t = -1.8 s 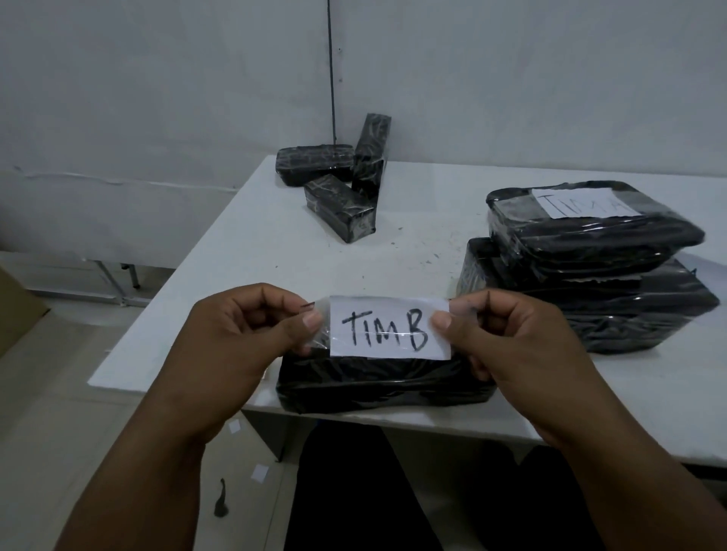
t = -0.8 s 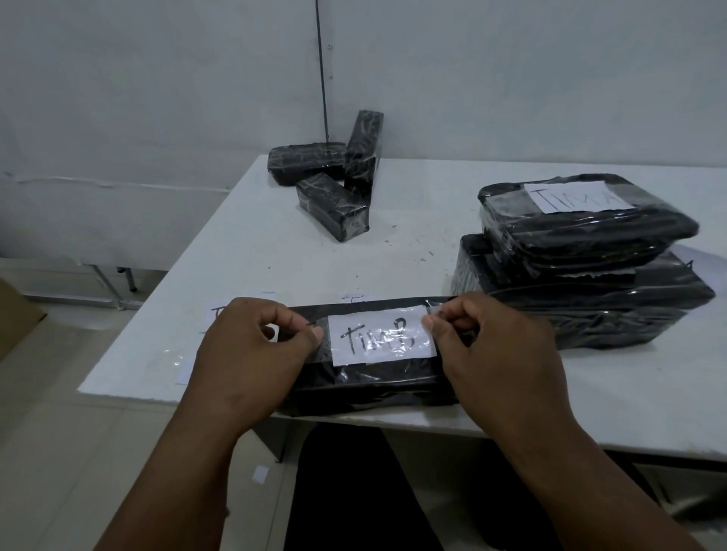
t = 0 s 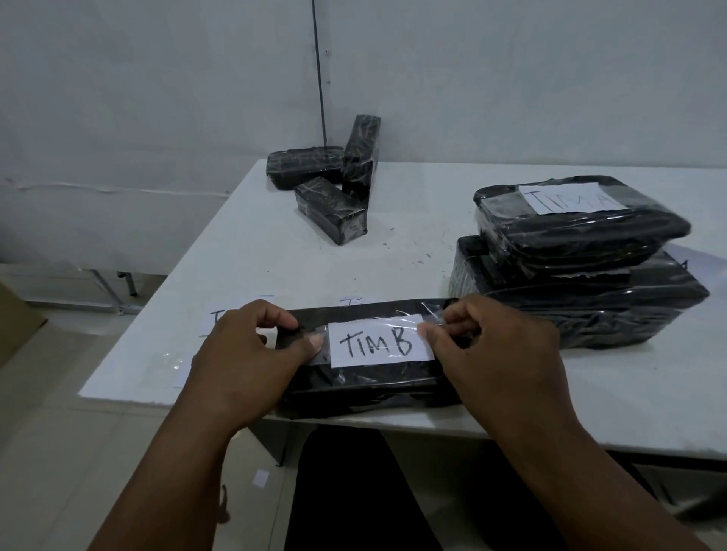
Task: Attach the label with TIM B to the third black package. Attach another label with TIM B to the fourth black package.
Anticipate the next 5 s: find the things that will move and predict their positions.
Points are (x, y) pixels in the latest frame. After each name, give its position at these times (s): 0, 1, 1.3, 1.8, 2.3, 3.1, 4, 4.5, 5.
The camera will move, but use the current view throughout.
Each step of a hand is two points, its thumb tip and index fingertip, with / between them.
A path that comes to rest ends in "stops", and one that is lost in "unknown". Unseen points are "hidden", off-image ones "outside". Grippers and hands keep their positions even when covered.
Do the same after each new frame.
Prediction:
TIM B label in thick marker: (379, 340) (376, 338) (374, 335) (377, 340) (370, 334) (254, 252) (220, 254) (328, 311) (350, 315)
TIM B label in thin pen: (354, 300) (354, 300) (354, 300) (354, 300) (355, 304) (356, 310) (376, 277) (392, 286) (387, 294)
wide black wrapped package: (375, 360) (375, 360) (375, 360) (375, 360) (380, 349) (271, 262) (236, 262) (334, 330) (353, 350)
left hand: (321, 330)/(294, 328) (319, 334)/(326, 330) (361, 373)/(369, 323) (361, 375)/(358, 316) (356, 412)/(338, 287) (266, 327)/(201, 225) (253, 314)/(168, 241) (360, 357)/(277, 282) (339, 277)/(313, 249)
right hand: (424, 324)/(441, 324) (432, 329)/(430, 316) (368, 403)/(382, 332) (368, 390)/(419, 322) (386, 390)/(413, 293) (356, 314)/(364, 284) (386, 254)/(384, 261) (395, 249)/(394, 259) (384, 260)/(379, 264)

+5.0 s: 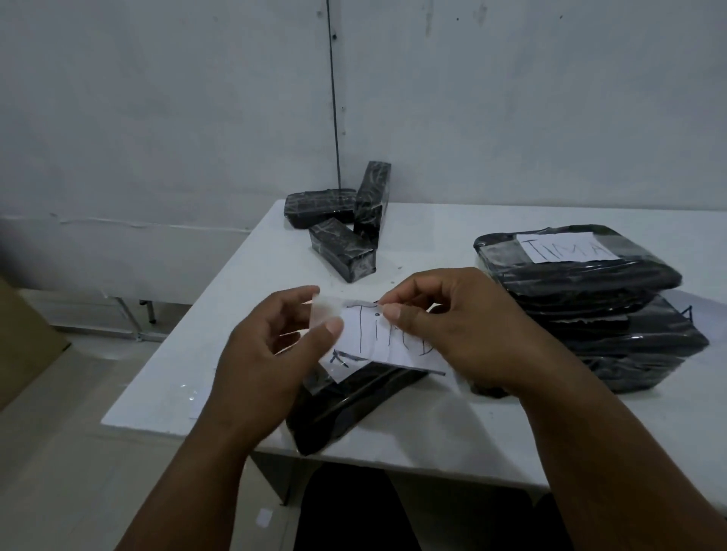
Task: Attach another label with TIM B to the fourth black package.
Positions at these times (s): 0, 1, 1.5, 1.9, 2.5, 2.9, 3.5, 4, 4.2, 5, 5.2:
TIM B label in thin pen: (389, 336) (361, 216) (364, 194) (363, 196) (379, 167) (337, 258) (338, 303) (337, 322) (343, 325) (353, 328) (356, 328)
small black wrapped box: (343, 250) (343, 250) (350, 240) (332, 237) (330, 263) (347, 337) (352, 349) stops
left hand: (344, 321)/(322, 292) (253, 225)/(236, 211) (379, 239)/(357, 224) (359, 254)/(344, 239) (325, 316)/(312, 257) (331, 397)/(316, 309) (271, 306)/(275, 332) (272, 333)/(252, 366) (279, 335)/(254, 367) (287, 338)/(267, 367) (299, 336)/(271, 367)
right hand: (386, 305)/(381, 308) (402, 214)/(407, 227) (398, 203)/(399, 211) (396, 206)/(397, 213) (421, 182)/(420, 192) (387, 259)/(389, 260) (383, 292)/(387, 293) (379, 290)/(394, 280) (382, 293)/(399, 277) (394, 296)/(409, 276) (395, 301)/(408, 280)

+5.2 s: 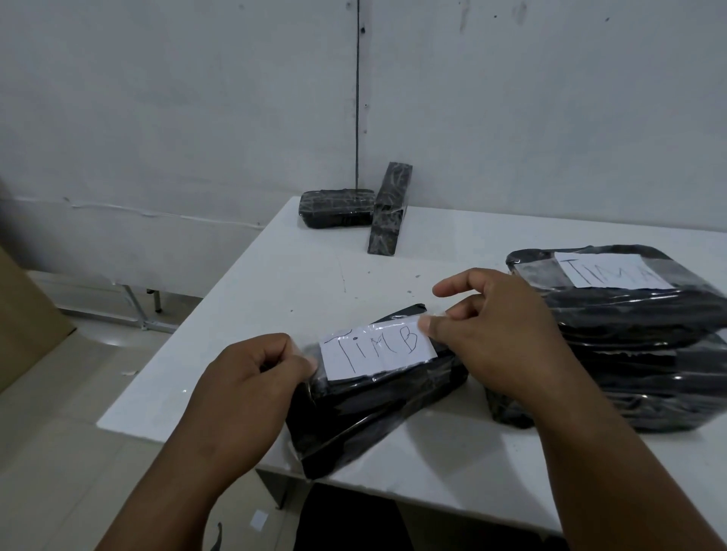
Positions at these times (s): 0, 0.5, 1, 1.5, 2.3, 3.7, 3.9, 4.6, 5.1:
TIM B label in thin pen: (377, 348) (375, 349) (374, 351) (374, 353) (369, 343) (370, 336) (371, 334) (385, 317) (394, 304)
wide black wrapped package: (375, 416) (375, 416) (375, 416) (375, 416) (375, 416) (359, 411) (357, 409) (367, 384) (379, 369)
small black wrapped box: (378, 373) (378, 373) (378, 373) (378, 373) (373, 370) (372, 362) (372, 359) (384, 340) (393, 327)
left hand: (314, 352)/(282, 383) (321, 354)/(291, 397) (316, 367)/(293, 336) (320, 372)/(316, 354) (326, 382)/(303, 344) (370, 461)/(316, 344) (355, 457)/(322, 346) (338, 417)/(341, 333) (338, 386)/(349, 293)
right hand: (420, 318)/(435, 295) (416, 321)/(437, 301) (416, 325)/(440, 300) (414, 328)/(446, 309) (432, 312)/(433, 336) (383, 352)/(437, 297) (392, 343)/(417, 309) (411, 332)/(440, 303) (408, 347)/(471, 292)

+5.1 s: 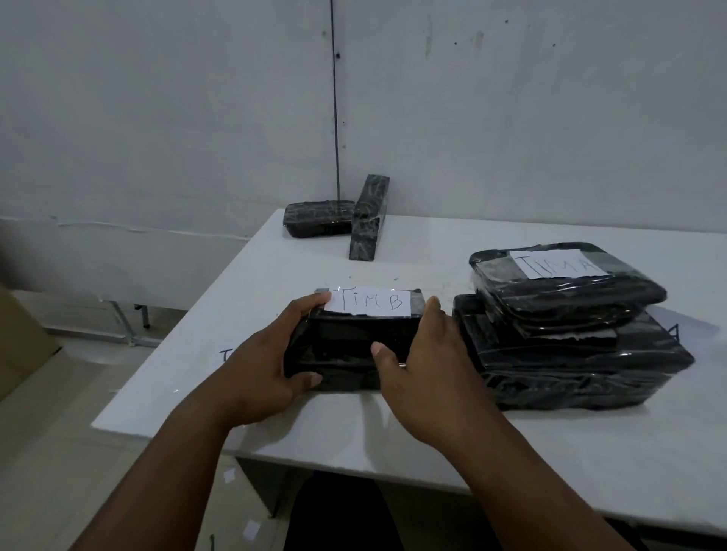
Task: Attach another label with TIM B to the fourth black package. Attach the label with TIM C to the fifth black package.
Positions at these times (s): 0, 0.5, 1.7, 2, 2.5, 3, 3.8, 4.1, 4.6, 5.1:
TIM C label in thin pen: (201, 404) (201, 404) (201, 413) (200, 416) (147, 334) (252, 213) (376, 138) (380, 135) (362, 96) (327, 134)
long flat black wrapped package: (369, 217) (369, 217) (369, 217) (369, 217) (369, 217) (369, 217) (363, 238) (364, 226) (318, 195) (333, 263)
left hand: (319, 379)/(326, 292) (203, 374)/(205, 345) (235, 400)/(223, 390) (232, 397)/(221, 392) (173, 335)/(176, 327) (221, 230)/(198, 203) (386, 226)/(378, 215) (361, 213)/(367, 196) (285, 179)/(288, 151) (253, 218)/(285, 214)
right hand: (379, 337)/(436, 288) (292, 352)/(294, 318) (239, 423)/(239, 383) (238, 427)/(244, 392) (214, 315)/(229, 329) (320, 216)/(322, 231) (408, 176)/(407, 182) (409, 173)/(408, 180) (416, 144)/(409, 153) (401, 167)/(393, 178)

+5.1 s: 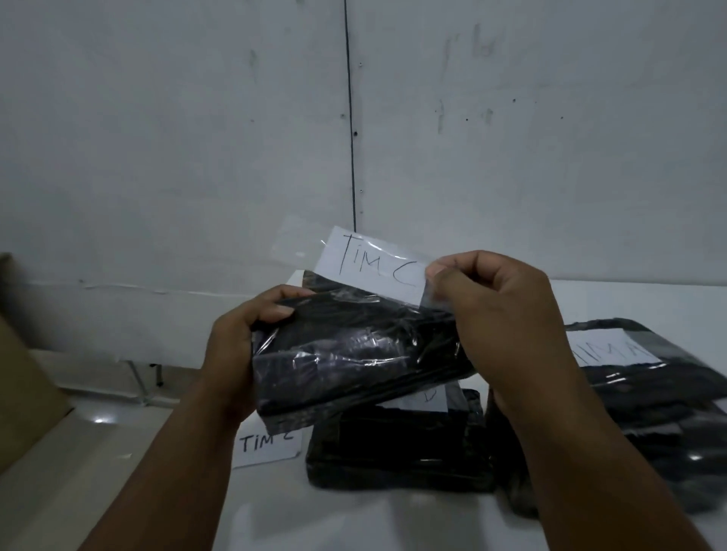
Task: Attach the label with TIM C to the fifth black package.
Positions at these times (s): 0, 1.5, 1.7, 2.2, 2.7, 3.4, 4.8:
TIM C label in thin pen: (373, 265) (381, 334) (382, 334) (380, 346) (383, 350) stops
long flat black wrapped package: (363, 354) (389, 380) stops
left hand: (283, 315)/(314, 306) (314, 309)/(323, 330) (312, 315)/(318, 335) (309, 340)/(313, 351) (312, 345)/(317, 345) (308, 340)/(309, 337) (356, 376)/(354, 331)
right hand: (435, 265)/(427, 276) (429, 319)/(427, 332) (432, 317)/(429, 331) (420, 325)/(434, 310) (427, 326)/(437, 312) (434, 332)/(442, 315) (366, 377)/(416, 301)

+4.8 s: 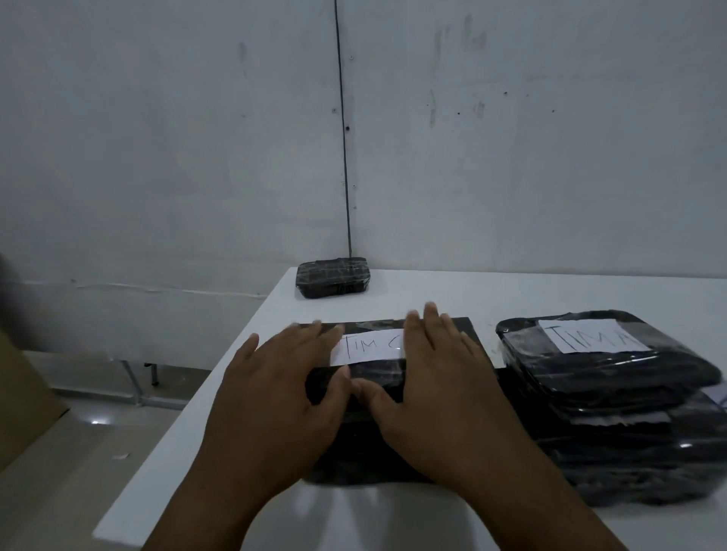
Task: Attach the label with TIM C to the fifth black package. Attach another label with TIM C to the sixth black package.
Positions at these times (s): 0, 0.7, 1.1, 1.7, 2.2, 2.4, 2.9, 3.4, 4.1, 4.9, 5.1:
TIM C label in thick marker: (262, 439) (262, 439) (262, 439) (238, 436) (217, 434) (208, 432) (157, 332) (337, 249) (351, 260) (357, 258) (358, 257)
left hand: (345, 369)/(344, 324) (265, 356)/(268, 328) (205, 406)/(204, 380) (240, 438)/(242, 404) (235, 418)/(239, 428) (197, 407)/(198, 419) (87, 330)/(67, 299) (278, 267)/(273, 257) (329, 279)/(317, 287) (319, 274)/(296, 293) (320, 282)/(307, 293)
right hand: (355, 370)/(407, 293) (344, 381)/(406, 305) (217, 416)/(209, 393) (225, 455)/(239, 387) (241, 454)/(242, 417) (217, 439)/(223, 412) (193, 311)/(213, 342) (359, 249)/(357, 261) (369, 258)/(371, 256) (376, 256)/(376, 256) (378, 257)/(377, 258)

